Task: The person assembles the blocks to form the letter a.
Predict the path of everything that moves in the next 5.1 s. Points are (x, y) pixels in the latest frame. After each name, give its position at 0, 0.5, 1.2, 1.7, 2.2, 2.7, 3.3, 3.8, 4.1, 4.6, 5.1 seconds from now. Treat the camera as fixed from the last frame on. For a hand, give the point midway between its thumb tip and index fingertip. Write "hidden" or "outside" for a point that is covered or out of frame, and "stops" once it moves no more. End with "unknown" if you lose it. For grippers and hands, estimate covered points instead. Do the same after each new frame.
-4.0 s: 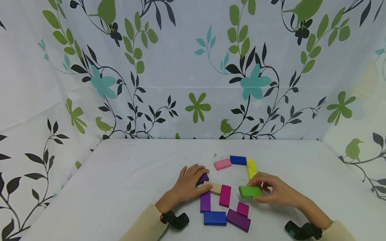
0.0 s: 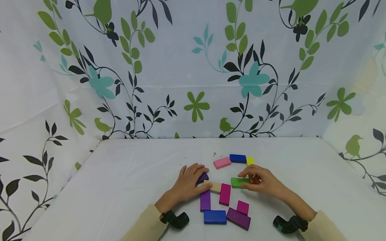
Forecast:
right hand: (237, 181) (230, 185) (222, 191) (221, 193) (220, 190) (220, 188) (221, 186) (224, 188) (226, 191) (228, 197) (231, 210)

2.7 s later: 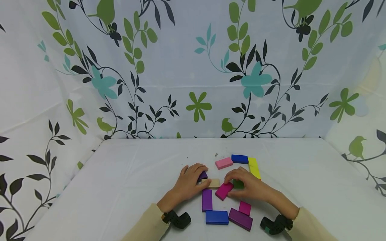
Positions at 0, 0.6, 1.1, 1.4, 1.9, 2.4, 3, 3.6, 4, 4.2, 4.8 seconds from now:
right hand: (222, 188) (222, 187) (226, 188) (227, 191) (230, 198) (233, 210) (236, 219) (236, 219) (236, 218) (236, 218) (237, 213)

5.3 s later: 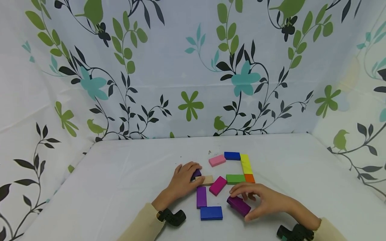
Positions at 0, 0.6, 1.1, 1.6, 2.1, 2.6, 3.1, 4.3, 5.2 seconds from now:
plum block: (239, 206) (244, 202) (250, 199) (256, 197) (261, 198) (261, 198) (260, 195) stops
right hand: (234, 204) (239, 201) (244, 198) (250, 196) (254, 197) (256, 196) (256, 192) (252, 180) (248, 177)

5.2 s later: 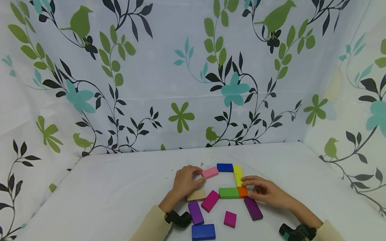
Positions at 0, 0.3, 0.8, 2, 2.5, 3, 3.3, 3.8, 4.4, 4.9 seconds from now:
plain wooden block: (196, 195) (196, 195) (196, 195) (196, 195) (196, 195) (197, 193) (197, 194) (196, 192) (197, 189) (197, 181)
left hand: (200, 175) (199, 174) (199, 173) (195, 171) (195, 180) (196, 193) (196, 194) (195, 191) (196, 188) (195, 180)

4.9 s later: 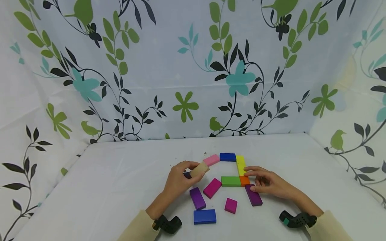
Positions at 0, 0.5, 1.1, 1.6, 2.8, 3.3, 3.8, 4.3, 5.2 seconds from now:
plain wooden block: (200, 171) (207, 181) (213, 198) (214, 209) (207, 210) (204, 207) (203, 205) (203, 207) (205, 209)
blue block: (204, 216) (204, 216) (204, 216) (204, 216) (202, 227) (201, 225) (201, 225) (201, 228) (203, 232)
left hand: (198, 169) (205, 180) (214, 198) (215, 210) (208, 209) (205, 207) (201, 206) (204, 207) (200, 211)

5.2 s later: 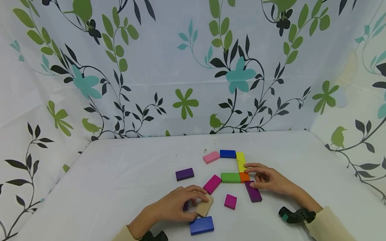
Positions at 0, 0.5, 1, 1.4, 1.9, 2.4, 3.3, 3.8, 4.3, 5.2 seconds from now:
blue block: (201, 226) (201, 226) (201, 226) (201, 226) (201, 226) (201, 226) (204, 228) (208, 228) (216, 222) (227, 222)
left hand: (199, 207) (203, 209) (203, 209) (204, 208) (203, 208) (199, 205) (198, 229) (202, 227) (210, 222) (222, 221)

